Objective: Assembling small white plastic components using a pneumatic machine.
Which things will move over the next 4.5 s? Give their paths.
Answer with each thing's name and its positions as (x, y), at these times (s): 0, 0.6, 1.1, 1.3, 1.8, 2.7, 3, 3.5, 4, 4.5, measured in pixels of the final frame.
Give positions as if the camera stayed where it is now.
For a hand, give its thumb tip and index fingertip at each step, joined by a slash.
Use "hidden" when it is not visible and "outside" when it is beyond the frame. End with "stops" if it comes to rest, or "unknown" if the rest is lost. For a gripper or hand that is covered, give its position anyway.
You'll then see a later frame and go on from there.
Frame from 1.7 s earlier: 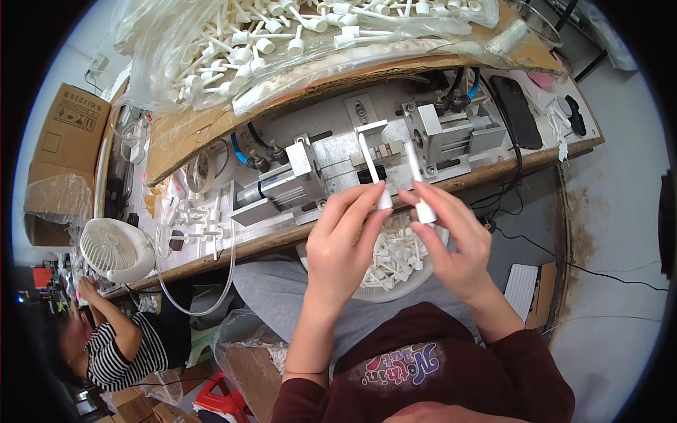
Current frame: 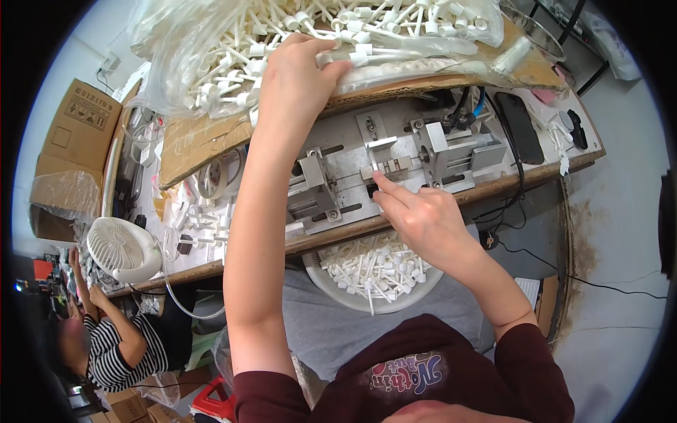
white plastic applicator cap: hidden (361, 176) (380, 174) (377, 166) hidden hidden hidden hidden hidden hidden
bunch of white plastic applicator caps: (370, 53) (370, 53) (362, 54) (359, 42) (410, 176) (444, 199) (429, 211) (444, 205) (439, 210) (445, 195)
white plastic applicator cap: hidden hidden hidden hidden hidden (376, 167) (382, 183) hidden hidden hidden
white plastic applicator cap: hidden hidden hidden hidden hidden hidden hidden (378, 172) (381, 186) hidden
white plastic applicator cap: hidden hidden hidden hidden hidden hidden hidden hidden (426, 234) (377, 172)
left hand: (342, 62)/(332, 44) (373, 210)/(370, 184) (387, 218)/(388, 201) (386, 212)/(387, 193) (400, 225)/(390, 186) (389, 214)/(387, 193) (414, 241)/(411, 211) (386, 214)/(387, 196) (418, 249)/(417, 216) (385, 216)/(386, 197)
right hand: (392, 211)/(385, 198) (381, 52)/(375, 19) (381, 56)/(374, 45) (378, 46)/(371, 36) (411, 160)/(406, 143) (430, 193)/(433, 176) (423, 212)/(421, 191) (431, 193)/(432, 177) (432, 212)/(427, 196) (428, 212)/(431, 170)

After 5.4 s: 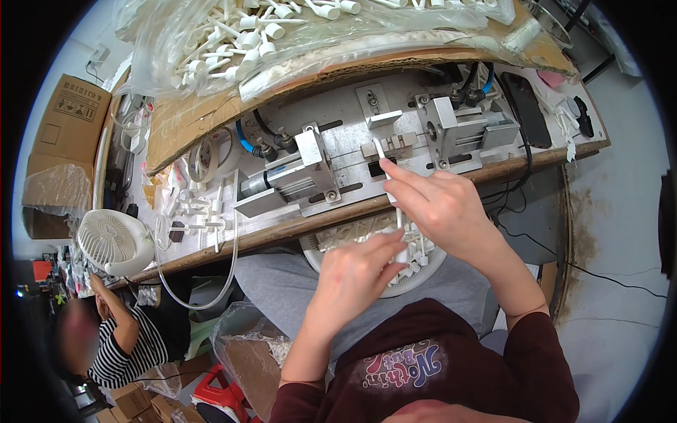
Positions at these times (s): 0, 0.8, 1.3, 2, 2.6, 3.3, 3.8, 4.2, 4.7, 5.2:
white plastic applicator cap: hidden hidden hidden (330, 135) (332, 144) (381, 167) (378, 147) (378, 145) (383, 171) hidden
white plastic applicator cap: hidden hidden hidden hidden hidden (342, 16) (349, 21) (389, 74) (410, 164) (375, 145)
left hand: (400, 263)/(402, 245) (407, 280)/(400, 239) (409, 284)/(410, 249) (355, 180)/(356, 156) (361, 232)/(366, 214) (389, 205)/(387, 176) (386, 195)/(388, 174) (391, 194)/(390, 173) (379, 147)/(371, 122) (346, 26)/(344, 6)
right hand: (408, 203)/(404, 189) (330, 11)/outside (337, 31)/(325, 21) (349, 25)/outside (342, 129)/(341, 126) (354, 21)/(358, 6) (345, 31)/(346, 14) (402, 110)/(400, 81) (423, 202)/(422, 178) (398, 193)/(393, 182)

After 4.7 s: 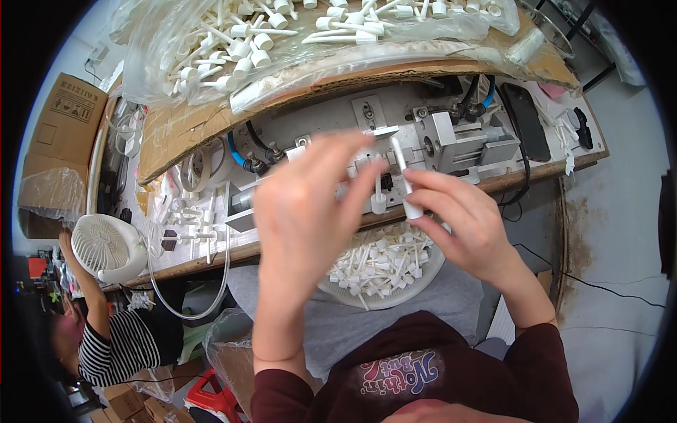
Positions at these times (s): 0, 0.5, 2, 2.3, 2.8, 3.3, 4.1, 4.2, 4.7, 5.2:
white plastic applicator cap: (405, 182) (371, 159) hidden hidden hidden hidden hidden hidden hidden hidden
bunch of white plastic applicator caps: (347, 35) (358, 32) (359, 13) (406, 191) (320, 216) (305, 242) (345, 269) (337, 263) (332, 255) (364, 263)
white plastic applicator cap: hidden hidden hidden hidden (400, 215) (373, 159) hidden hidden hidden hidden
white plastic applicator cap: hidden hidden hidden hidden hidden hidden (371, 218) (385, 193) (377, 157) hidden
left hand: (374, 165)/(366, 139) (344, 34)/(343, 12) (345, 47)/(334, 26) (377, 216)/(394, 203) (337, 222)/(337, 217) (329, 240)/(326, 235) (368, 251)/(372, 242) (361, 246)/(363, 235) (337, 253)/(350, 242) (364, 272)/(357, 263)
right hand: (418, 220)/(417, 196) (393, 209)/(387, 198) (391, 275)/(385, 242) (450, 235)/(421, 195) (419, 251)/(414, 218) (388, 211)/(387, 196) (387, 251)/(387, 227) (394, 233)/(391, 210) (402, 211)/(398, 198) (436, 215)/(412, 186)

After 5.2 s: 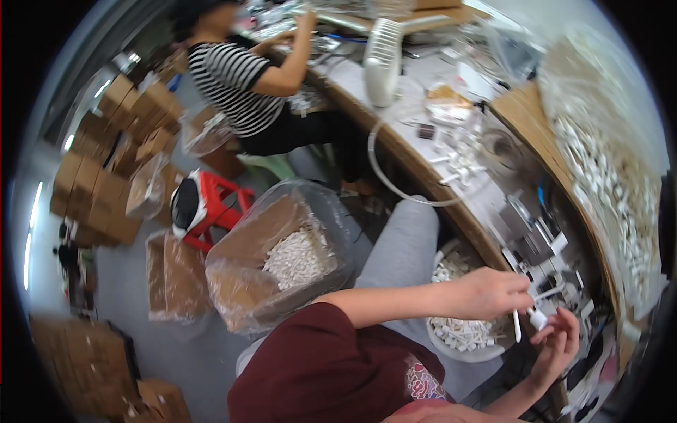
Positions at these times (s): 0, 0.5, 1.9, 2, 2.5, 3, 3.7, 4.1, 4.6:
bunch of white plastic applicator caps: (524, 309) (511, 327) hidden hidden hidden hidden hidden hidden hidden
white plastic applicator cap: hidden (529, 327) (558, 279) (558, 278) (561, 278) hidden hidden hidden hidden
white plastic applicator cap: hidden hidden (504, 292) (506, 291) (522, 287) (559, 281) (556, 276) (561, 288) hidden
white plastic applicator cap: hidden hidden hidden hidden hidden hidden (629, 229) (593, 270) (547, 287)
white plastic applicator cap: hidden hidden hidden hidden hidden hidden (629, 240) (614, 281) (579, 313)
left hand: (514, 312)/(522, 305) (512, 317)/(529, 304) (485, 315)/(503, 292) (486, 314)/(505, 292) (502, 308)/(518, 291) (534, 305)/(549, 296) (529, 303)/(541, 295) (554, 303)/(573, 273) (532, 302)/(548, 291)
right hand: (558, 330)/(560, 309) (528, 337)/(535, 321) (535, 308)/(542, 301) (536, 308)/(542, 302) (538, 302)/(550, 295) (623, 246)/(624, 230) (630, 224)/(632, 217) (624, 286)/(625, 270) (594, 310)/(591, 300)

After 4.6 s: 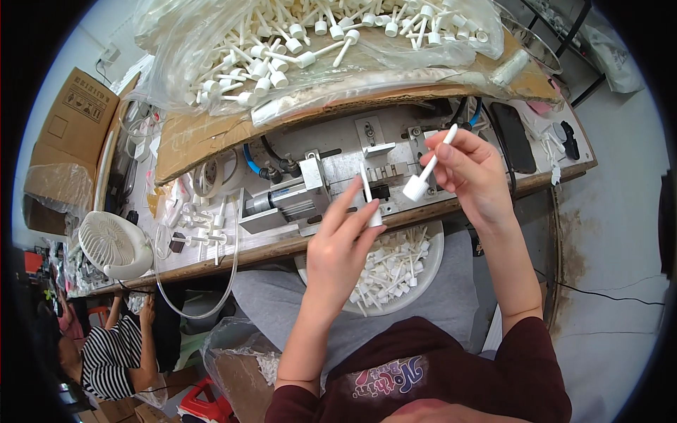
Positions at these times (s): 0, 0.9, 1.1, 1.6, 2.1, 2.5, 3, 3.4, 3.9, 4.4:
white plastic applicator cap: (427, 170) (353, 196) (320, 207) (352, 234) (369, 242) (370, 247) (376, 250) (383, 240) (383, 230) (383, 242)
left hand: (378, 225)/(374, 201) (362, 230)/(352, 200) (337, 249)/(328, 223) (361, 270)/(351, 251) (376, 271)/(370, 253) (378, 277)/(373, 259) (382, 280)/(379, 261) (390, 273)/(387, 257) (395, 265)/(388, 253) (395, 275)/(392, 267)
right hand: (438, 145)/(424, 140) (343, 135)/(347, 142) (250, 72)/(267, 37) (220, 71)/(234, 34) (214, 83)/(235, 35) (236, 84)/(229, 40) (260, 74)/(256, 44) (341, 41)/(335, 20) (367, 32)/(362, 16) (367, 23)/(367, 18)

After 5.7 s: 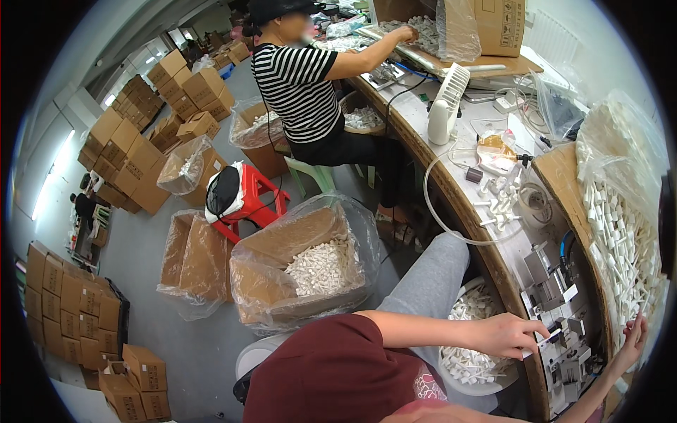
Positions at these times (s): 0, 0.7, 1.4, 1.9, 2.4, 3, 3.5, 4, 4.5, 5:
white plastic applicator cap: (542, 342) (539, 342) (557, 325) (559, 328) (561, 326) (553, 332) (491, 366) hidden hidden hidden
white plastic applicator cap: (638, 317) (594, 355) (570, 368) (553, 367) (555, 362) (560, 346) (563, 327) hidden hidden hidden
left hand: (516, 359)/(528, 351) (517, 357)/(529, 349) (532, 344)/(547, 335) (534, 344)/(547, 339) (536, 344)/(549, 339) (528, 348)/(542, 343) (473, 372)/(484, 369) (465, 385)/(495, 374) (468, 381)/(510, 367) (468, 380)/(508, 367)
right hand: (637, 325)/(641, 314) (582, 365)/(591, 360) (549, 377)/(568, 374) (533, 371)/(551, 370) (534, 366)/(552, 365) (542, 356)/(557, 352) (539, 349)/(543, 348) (574, 326)/(586, 317) (622, 273)/(627, 259) (623, 272)/(627, 263)

